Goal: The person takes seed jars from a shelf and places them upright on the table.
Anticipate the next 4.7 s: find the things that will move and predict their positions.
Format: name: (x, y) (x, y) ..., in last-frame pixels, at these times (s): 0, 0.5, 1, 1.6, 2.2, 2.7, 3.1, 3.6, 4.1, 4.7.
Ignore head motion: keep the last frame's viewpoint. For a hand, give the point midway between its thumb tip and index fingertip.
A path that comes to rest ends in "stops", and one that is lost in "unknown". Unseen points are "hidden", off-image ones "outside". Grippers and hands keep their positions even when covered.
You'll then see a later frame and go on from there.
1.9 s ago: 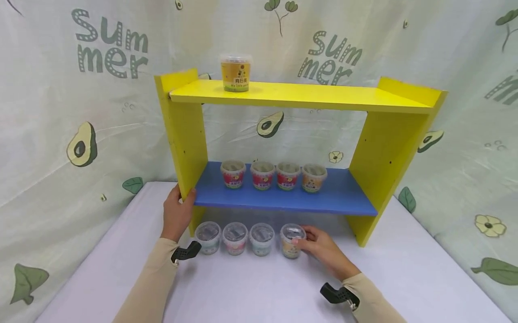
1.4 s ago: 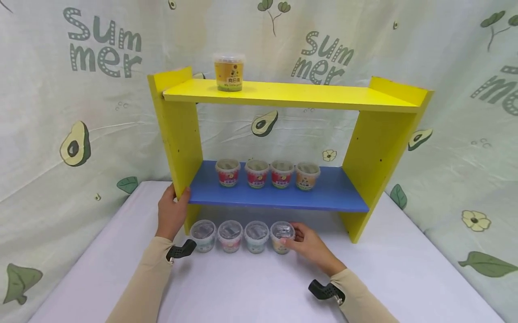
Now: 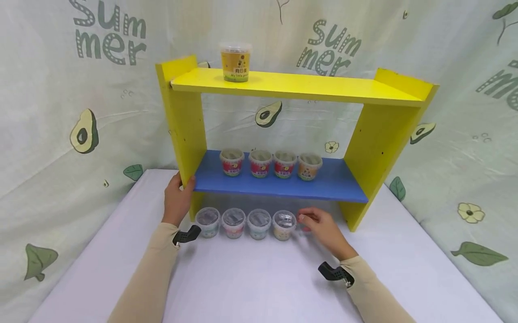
right hand: (301, 217) (305, 216) (308, 201) (312, 169) (313, 111) (297, 52) (267, 38) (245, 34) (233, 42) (235, 41)

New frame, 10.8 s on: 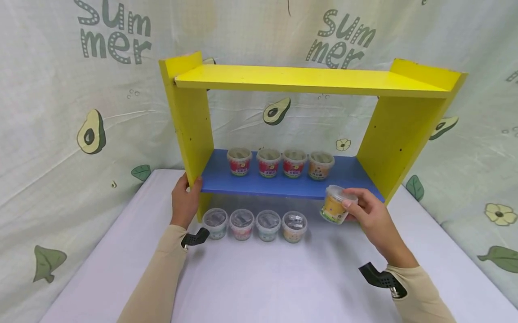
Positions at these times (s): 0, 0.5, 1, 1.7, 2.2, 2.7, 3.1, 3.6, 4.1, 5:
seed jar with bright yellow label: (338, 205) (331, 223) (325, 228) stops
right hand: (348, 198) (340, 220) (333, 227) (330, 230) (331, 227) (344, 218) (348, 208) (355, 180) (347, 162) (330, 153)

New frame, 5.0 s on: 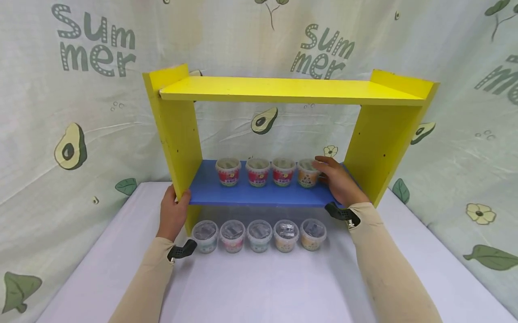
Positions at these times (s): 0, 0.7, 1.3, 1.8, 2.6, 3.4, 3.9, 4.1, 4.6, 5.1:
seed jar with orange label: (308, 173) (309, 173) (310, 174) (321, 169) (343, 186) (360, 208) (359, 216) (357, 220) (350, 230) (347, 234)
right hand: (318, 159) (315, 164) (317, 166) (329, 162) (352, 179) (371, 202) (370, 212) (368, 216) (358, 225) (354, 228)

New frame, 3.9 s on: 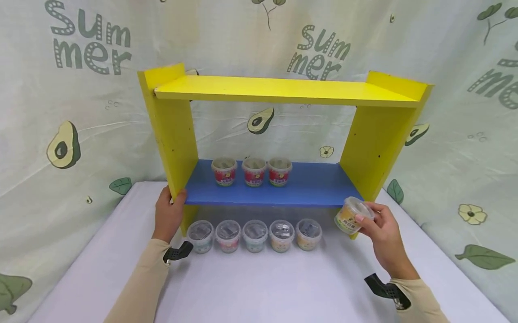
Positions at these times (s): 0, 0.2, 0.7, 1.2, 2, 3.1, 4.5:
seed jar with orange label: (353, 216) (352, 220) (344, 230) (342, 234) (336, 235) (334, 237) (325, 238)
right hand: (365, 212) (363, 216) (353, 225) (348, 228) (345, 231) (345, 231) (327, 187)

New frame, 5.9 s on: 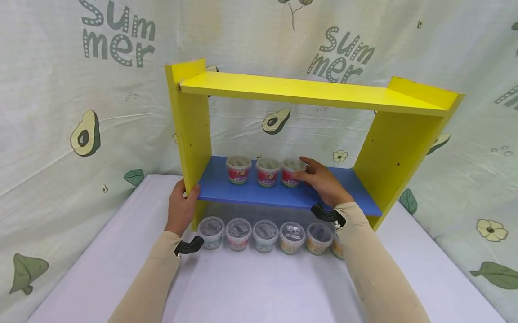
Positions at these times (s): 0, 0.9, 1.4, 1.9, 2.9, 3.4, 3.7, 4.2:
seed jar with red label: (293, 172) (301, 172) (312, 180) (308, 191) (280, 233) (268, 255) (267, 258) (264, 263)
right hand: (299, 165) (309, 165) (321, 173) (319, 187) (287, 231) (274, 252) (272, 256) (268, 262)

